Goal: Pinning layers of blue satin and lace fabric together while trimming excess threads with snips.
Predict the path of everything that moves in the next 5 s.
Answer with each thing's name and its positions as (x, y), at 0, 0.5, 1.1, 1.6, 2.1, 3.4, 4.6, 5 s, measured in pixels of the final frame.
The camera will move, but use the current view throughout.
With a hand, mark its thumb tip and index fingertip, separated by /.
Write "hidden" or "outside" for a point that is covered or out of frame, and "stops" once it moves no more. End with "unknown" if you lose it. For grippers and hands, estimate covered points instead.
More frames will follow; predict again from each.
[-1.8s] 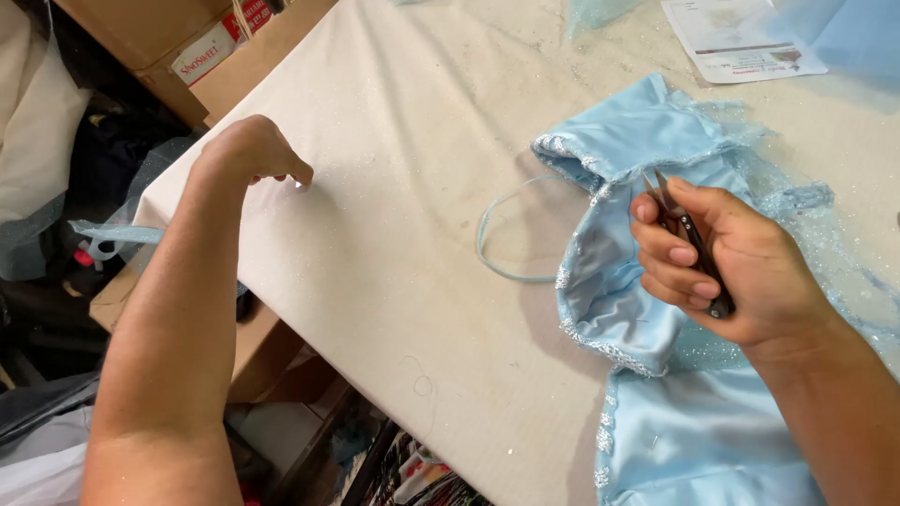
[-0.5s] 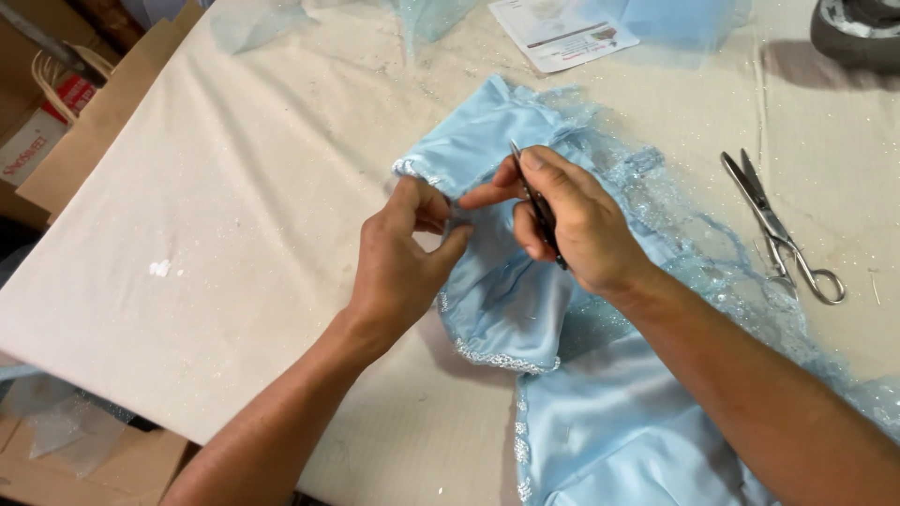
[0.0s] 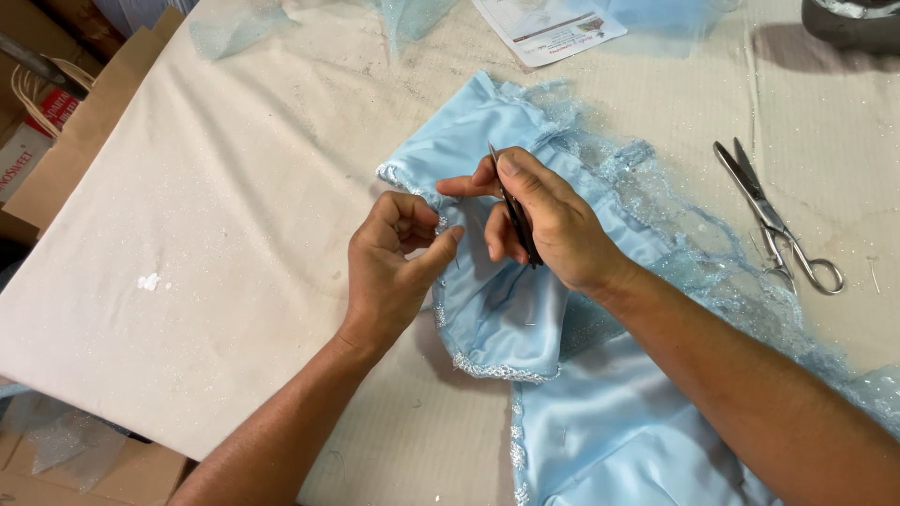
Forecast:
black thread snips: (516, 211) (535, 198) (520, 225) (496, 267) (490, 271) (523, 233) (507, 195) (507, 185)
left hand: (455, 233)/(431, 228) (462, 249)/(431, 232) (438, 231)/(433, 235) (431, 238)/(433, 234) (435, 240)/(434, 236) (165, 286)/(177, 290) (435, 236)/(444, 236) (448, 229)/(455, 249)
right hand: (501, 163)/(479, 189) (530, 147)/(501, 171) (498, 182)/(476, 214) (468, 232)/(460, 267) (460, 234)/(454, 266) (491, 192)/(488, 233) (498, 175)/(472, 194) (506, 170)/(479, 186)

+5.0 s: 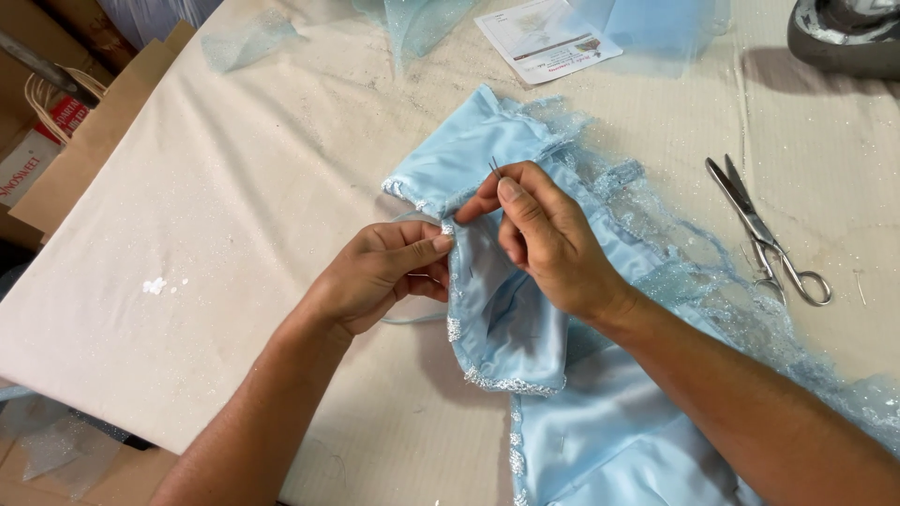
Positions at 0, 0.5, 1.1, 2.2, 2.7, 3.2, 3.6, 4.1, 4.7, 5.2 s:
black thread snips: (508, 197) (510, 229) (505, 273) (505, 281) (505, 280) (504, 276) (512, 274) (549, 273) (540, 279) (507, 250)
blue satin and lace garment: (579, 315) (572, 322) (592, 320) (596, 322) (596, 322) (595, 321) (591, 320) (592, 331) (593, 334) (588, 338)
left hand: (449, 239)/(456, 258) (451, 242)/(458, 261) (476, 257)/(484, 266) (483, 267)/(496, 267) (483, 267)/(493, 267) (483, 266)/(493, 266) (468, 256)/(475, 260) (470, 276)/(470, 252) stops
right hand: (507, 183)/(481, 198) (474, 242)/(473, 235) (496, 279)/(502, 302) (501, 291)/(504, 309) (501, 288)/(503, 306) (506, 286)/(503, 304) (516, 272)/(496, 298) (557, 217)/(524, 241) (550, 229)/(521, 250) (493, 254)/(485, 252)

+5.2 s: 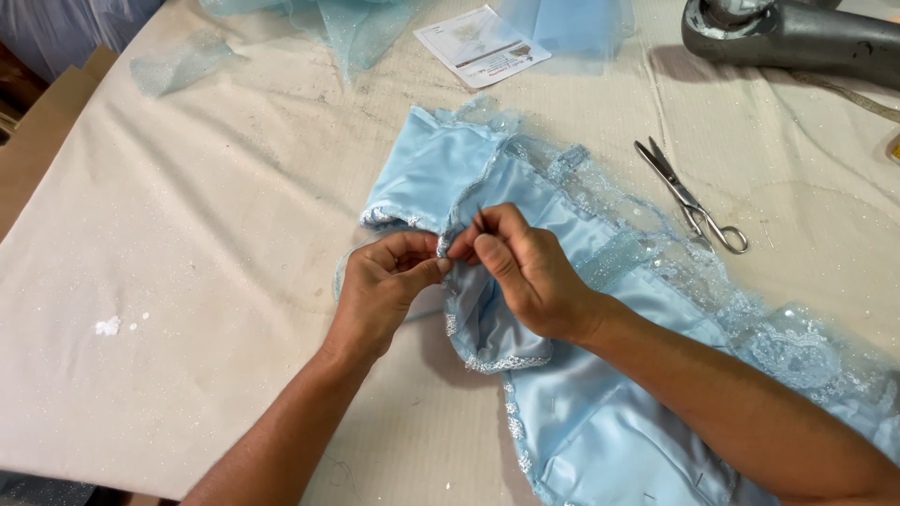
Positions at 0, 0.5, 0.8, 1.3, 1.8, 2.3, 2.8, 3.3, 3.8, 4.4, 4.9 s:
black thread snips: (487, 232) (495, 186) (477, 189) (474, 188) (477, 191) (472, 200) (480, 193) stops
left hand: (454, 263)/(449, 249) (449, 259)/(446, 258) (435, 249)/(432, 255) (424, 244)/(433, 250) (441, 251)/(436, 248) (430, 242)/(423, 242) (447, 252)/(430, 245) (438, 243)/(437, 241) (434, 237)/(440, 237) (430, 241)/(436, 238) (445, 251)/(435, 240)
right hand: (476, 236)/(466, 238) (489, 193)/(479, 193) (439, 228)/(446, 206) (430, 206)/(444, 203) (438, 204)/(449, 207) (436, 208)/(449, 210) stops

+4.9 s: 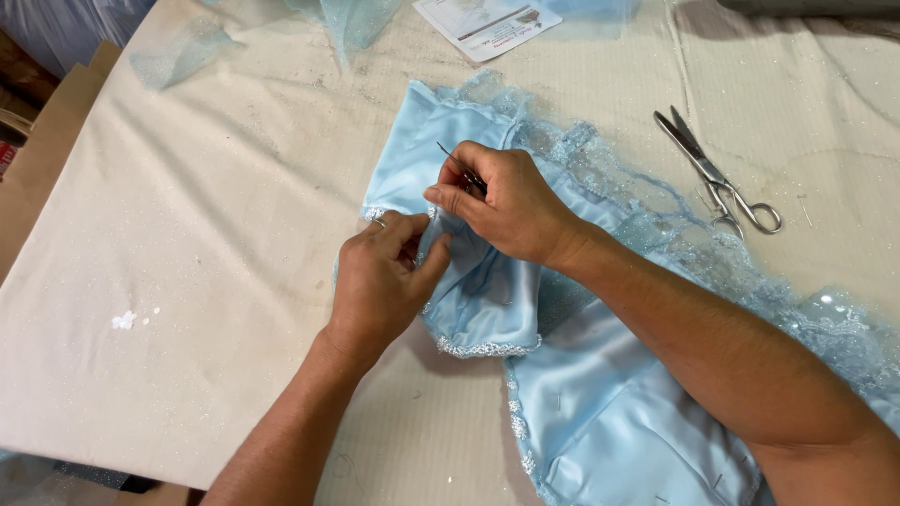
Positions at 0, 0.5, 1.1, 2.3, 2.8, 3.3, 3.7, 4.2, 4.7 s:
black thread snips: (472, 179) (473, 178) (475, 180) (478, 180) (486, 167) (478, 239) (493, 225) (479, 227) (507, 198)
blue satin and lace garment: (560, 290) (561, 290) (555, 284) (554, 285) (547, 281) (521, 283) (518, 280) (521, 278) (535, 274)
right hand: (433, 190)/(446, 198) (434, 189)/(447, 194) (437, 190)/(448, 199) (439, 189)/(449, 196) (439, 183)/(449, 179) (457, 249)/(473, 250) (469, 227)/(477, 218) (461, 190)/(451, 194) (494, 154)/(481, 160)

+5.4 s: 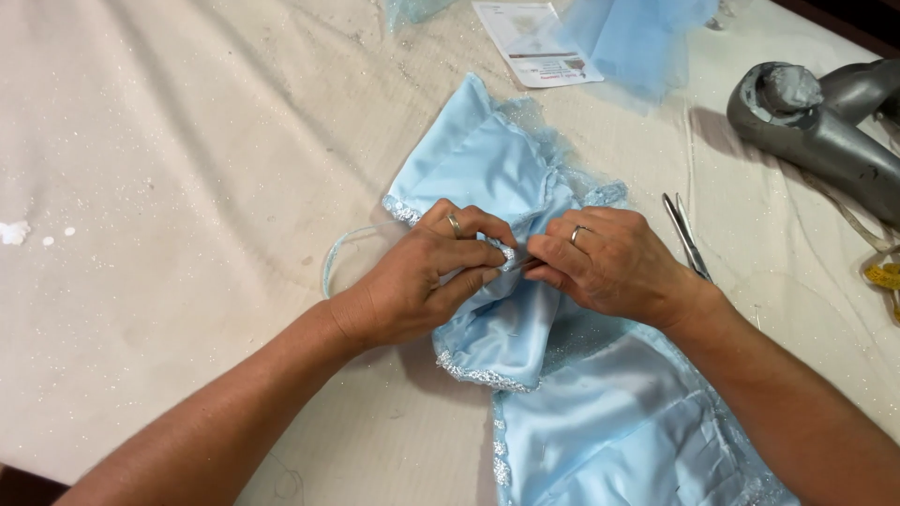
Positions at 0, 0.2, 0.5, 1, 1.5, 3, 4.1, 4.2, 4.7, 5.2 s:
black thread snips: (534, 263) (531, 265) (529, 267) (526, 269) (519, 268) (518, 265) (588, 259) (587, 262) (524, 198) (548, 187)
left hand: (495, 269)/(509, 271) (496, 271)/(511, 276) (491, 273)/(499, 292) (490, 276)/(497, 296) (491, 274)/(496, 294) (486, 274)/(493, 289) (493, 261)/(501, 266) (483, 265)/(489, 258) (497, 246)/(480, 247) (479, 247)/(470, 230)
right hand: (528, 270)/(537, 247) (525, 274)/(534, 253) (525, 278)/(533, 250) (520, 279)/(536, 255) (515, 274)/(529, 251) (518, 257)/(539, 252) (564, 268)/(567, 242) (551, 272)/(560, 247) (485, 208)/(477, 190) (496, 191)/(504, 178)

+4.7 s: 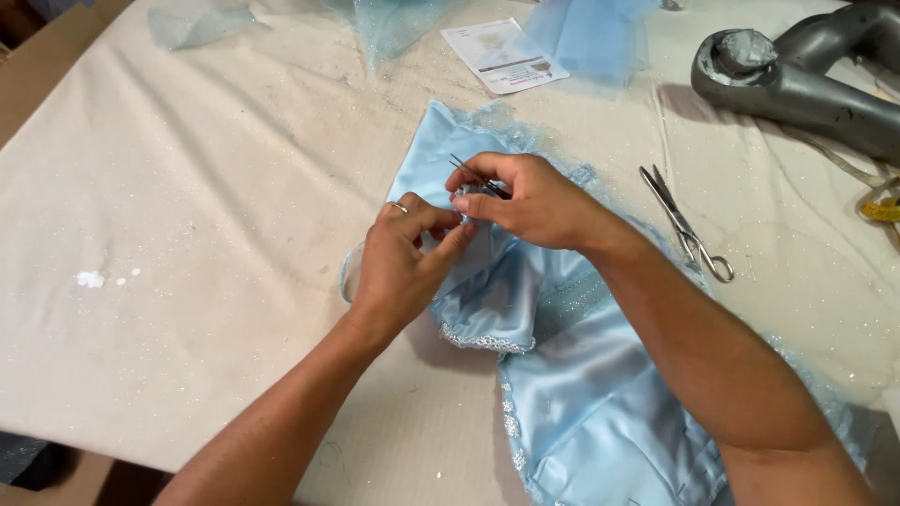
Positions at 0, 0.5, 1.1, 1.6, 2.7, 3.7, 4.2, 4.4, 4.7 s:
black thread snips: (489, 186) (511, 174) (507, 177) (504, 182) (510, 180) (511, 180) (494, 214) stops
left hand: (474, 230)/(462, 234) (462, 235)/(453, 222) (447, 225)/(453, 228) (447, 218)/(454, 224) (458, 224)/(456, 212) (458, 223)/(461, 186) (460, 233)/(454, 196) (462, 233)/(459, 203) (465, 231)/(464, 207)
right hand: (456, 199)/(450, 186) (467, 184)/(473, 173) (473, 185)/(480, 173) (464, 204)/(475, 177) (473, 199)/(479, 172) (473, 198)/(492, 173) (487, 223)/(496, 225) stops

